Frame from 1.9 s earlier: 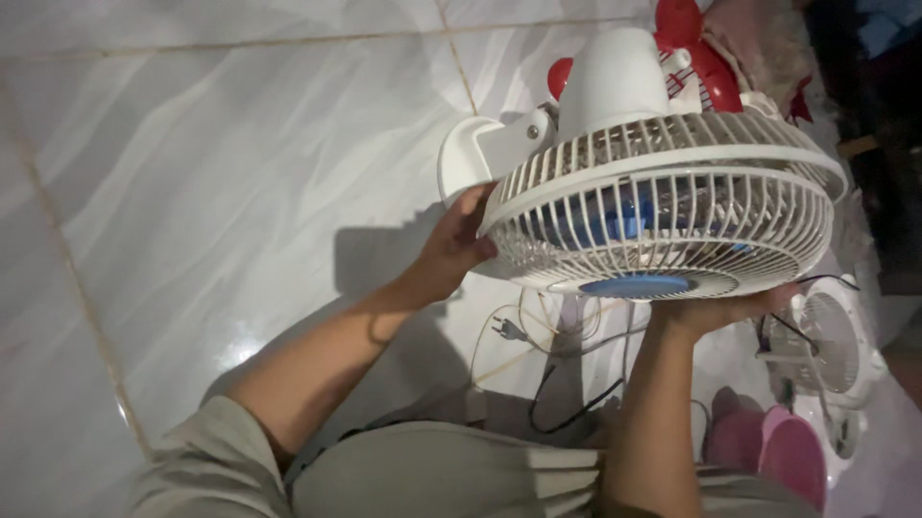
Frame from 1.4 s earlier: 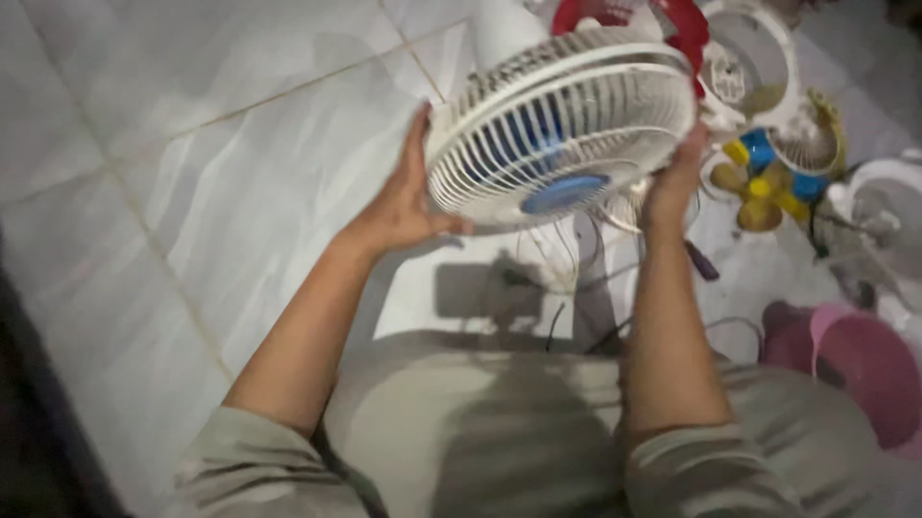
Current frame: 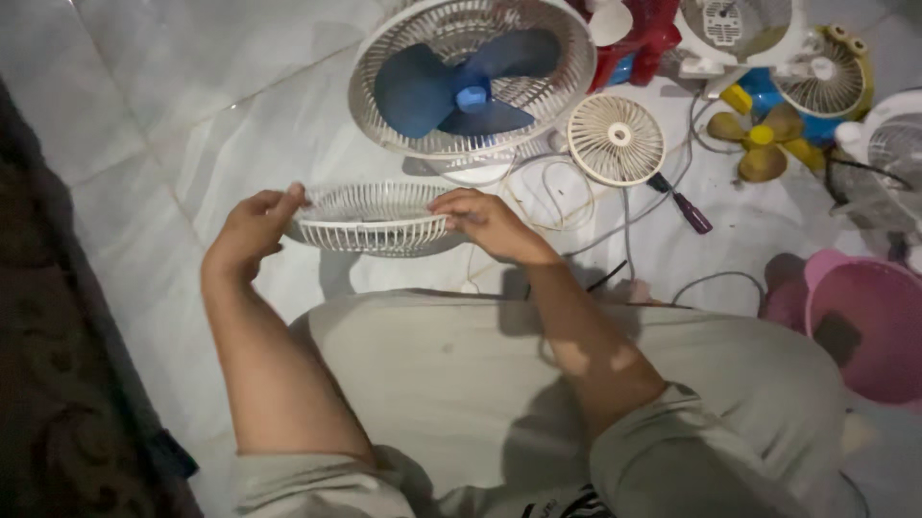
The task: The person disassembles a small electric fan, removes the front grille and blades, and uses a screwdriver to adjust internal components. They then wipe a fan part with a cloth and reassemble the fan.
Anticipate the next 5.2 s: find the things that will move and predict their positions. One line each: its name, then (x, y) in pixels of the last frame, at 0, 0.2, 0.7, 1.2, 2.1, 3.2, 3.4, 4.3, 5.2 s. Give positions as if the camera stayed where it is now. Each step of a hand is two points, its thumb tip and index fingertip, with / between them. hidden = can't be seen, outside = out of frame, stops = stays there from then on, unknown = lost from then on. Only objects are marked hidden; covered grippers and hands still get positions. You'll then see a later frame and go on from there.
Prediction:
white desk fan body with rear grille: (473, 79) (473, 79) (503, 23) (487, 13) outside outside outside outside outside
white front grille with blue badge: (377, 219) (356, 190) (333, 212) stops
blue three-blade fan propeller: (470, 89) (470, 89) (470, 89) (470, 89) (470, 89) (494, 27) (490, 25) (475, 10) (479, 30)
small blue blade cap nut: (473, 98) (473, 98) (473, 98) (473, 98) (516, 62) (510, 56) (509, 53) (494, 44) (504, 56)
left hand: (300, 197)/(294, 196) (283, 216)/(281, 187) (272, 124)/(247, 114) outside (457, 50)/outside (444, 69)/(436, 63) (441, 70)/(438, 65) (465, 86)/(451, 72) (440, 82)/(442, 70)
right hand: (442, 223)/(429, 211) (444, 203)/(441, 182) (471, 139)/(507, 110) (491, 126)/(506, 102) (507, 73)/(523, 69) (504, 75)/(522, 54) (504, 69)/(523, 53) (510, 35)/(501, 58) (507, 79)/(547, 49)

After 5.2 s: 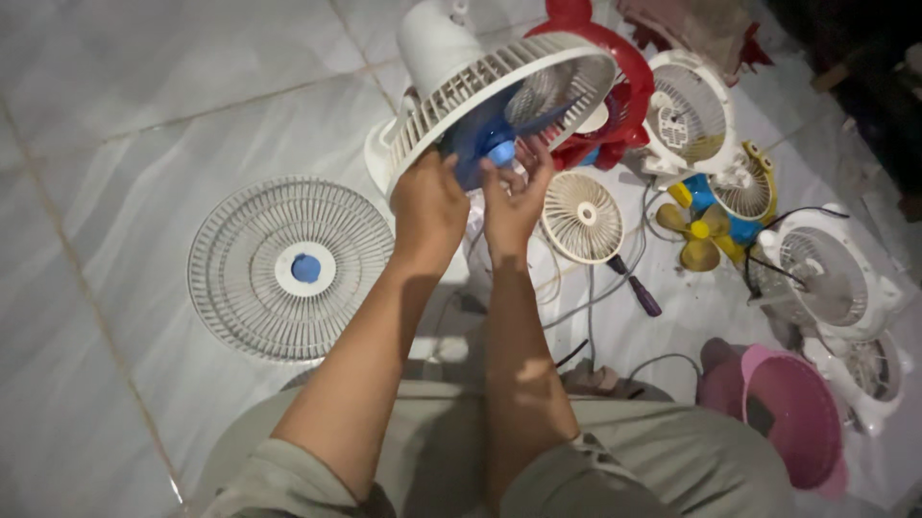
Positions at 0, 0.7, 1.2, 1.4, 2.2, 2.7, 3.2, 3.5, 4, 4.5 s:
white desk fan body with rear grille: (478, 98) (471, 99) (473, 102) (473, 103) (455, 87) (463, 90) (479, 91) (480, 92) (453, 95) (475, 98)
blue three-blade fan propeller: (493, 135) (485, 139) (489, 140) (489, 140) (476, 115) (474, 114) (477, 133) (477, 134) (455, 212) (301, 250)
small blue blade cap nut: (501, 152) (490, 154) (499, 155) (496, 156) (358, 253) hidden hidden hidden hidden hidden
left hand: (445, 167)/(447, 156) (443, 160)/(438, 162) (446, 162)/(442, 151) (447, 166)/(449, 159) (437, 136)/(433, 133) (388, 150)/(373, 120) (423, 137)/(410, 95) (407, 134)/(409, 95) (392, 126)/(378, 78) unknown
right hand: (497, 169)/(532, 150) (515, 161)/(522, 153) (527, 155)/(513, 167) (535, 159)/(539, 149) (362, 261)/(357, 239) (394, 218)/(391, 200) (455, 153)/(503, 112) (466, 138)/(495, 124) (453, 205)/(462, 187) (329, 247)/(312, 251)

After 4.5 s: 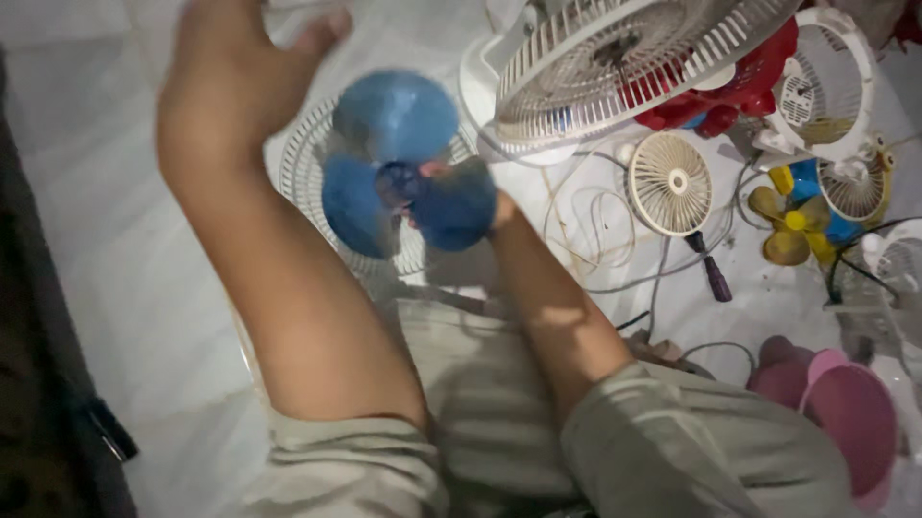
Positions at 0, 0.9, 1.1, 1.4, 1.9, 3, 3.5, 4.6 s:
white desk fan body with rear grille: (612, 50) (618, 47) (614, 48) (609, 50) (615, 55) (593, 61) (595, 63) (594, 70)
blue three-blade fan propeller: (399, 181) (478, 164) stops
right hand: (420, 188)/(403, 190) (616, 79)/(636, 63) (602, 79)/(621, 58) (606, 79)/(615, 67) (659, 98)/(660, 96) (615, 84)/(613, 75) (616, 95)/(618, 86) (607, 95)/(611, 88)

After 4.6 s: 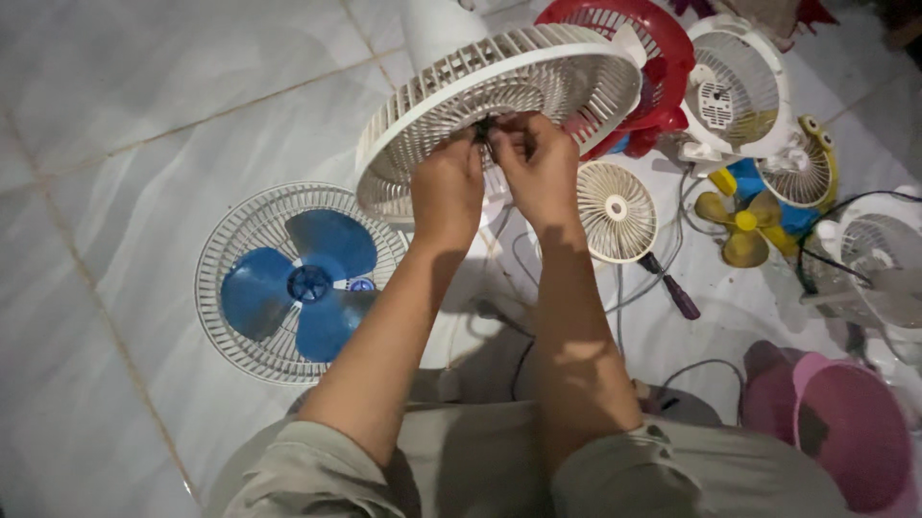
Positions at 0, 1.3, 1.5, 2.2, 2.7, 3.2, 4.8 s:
left hand: (477, 144)/(477, 136) (482, 150)/(482, 127) (481, 151)/(482, 133) (477, 150)/(477, 131) (476, 153)/(470, 138) (391, 132)/(365, 96) unknown
right hand: (499, 131)/(502, 123) (516, 141)/(514, 132) (508, 142)/(505, 127) (500, 144)/(502, 133) (496, 147)/(499, 133) (594, 140)/(625, 123) (486, 200)/(501, 173)

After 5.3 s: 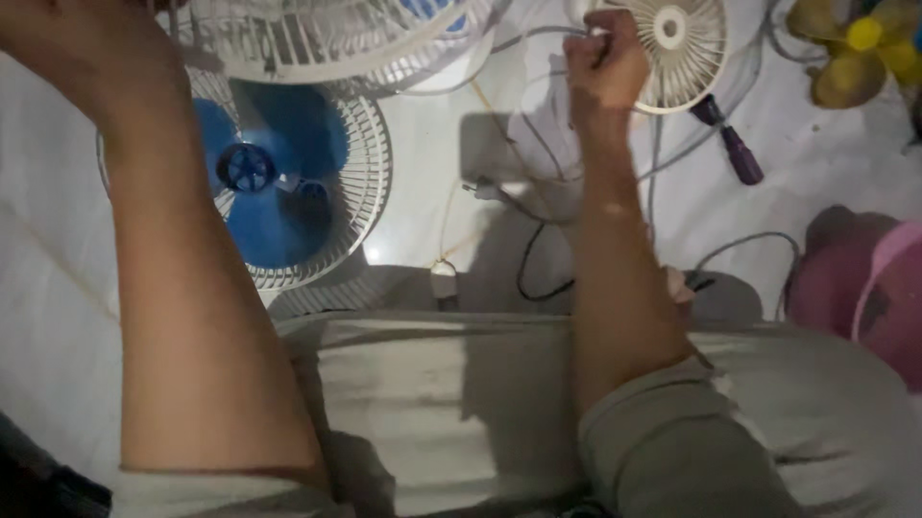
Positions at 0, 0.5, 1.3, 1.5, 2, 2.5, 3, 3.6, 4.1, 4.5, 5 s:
white desk fan body with rear grille: (346, 22) outside outside outside outside outside outside outside outside outside outside
purple-handled screwdriver: (736, 150) (681, 121) (544, 51) (516, 18) outside outside outside outside outside outside outside
right hand: (575, 37)/(576, 16) (696, 103)/(721, 97) (544, 110)/(560, 90) (500, 67)/(525, 49) (484, 47)/(509, 38) (489, 56)/(506, 21) (473, 32)/outside outside (503, 10)/outside outside outside

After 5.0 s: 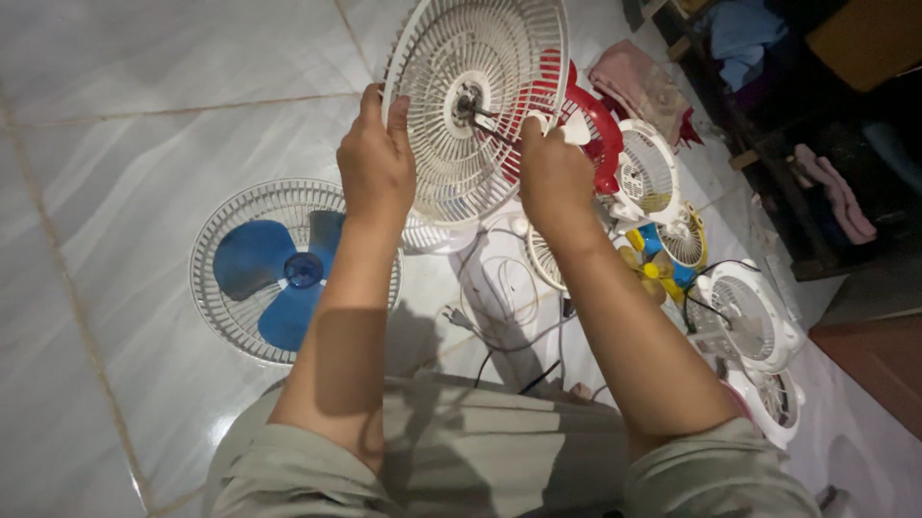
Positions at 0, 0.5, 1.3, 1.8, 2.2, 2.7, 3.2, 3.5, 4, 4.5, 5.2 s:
white desk fan body with rear grille: (467, 107) (460, 106) (460, 106) (457, 103) (452, 103) (456, 105) (454, 104) (454, 104) (458, 100) (459, 111) (399, 148)
purple-handled screwdriver: (516, 145) (516, 148) (517, 150) (513, 144) (511, 143) (513, 145) (514, 142) (512, 143) (540, 152) (499, 120) (319, 276)
left hand: (400, 100)/(377, 84) (389, 97)/(367, 84) (389, 98)/(368, 84) (387, 95)/(364, 81) (385, 96)/(363, 83) (387, 95)/(365, 81) (387, 92)/(364, 80) (387, 94)/(363, 81) (388, 90)/(369, 77) (380, 96)/(366, 86) (176, 103)/(170, 108)
right hand: (539, 159)/(537, 140) (516, 159)/(532, 152) (531, 163)/(534, 147) (519, 159)/(529, 142) (526, 160)/(528, 136) (522, 163)/(532, 144) (526, 161)/(542, 139) (535, 154)/(538, 130) (534, 157)/(549, 146) (466, 121)/(476, 130) (308, 291)/(309, 282)

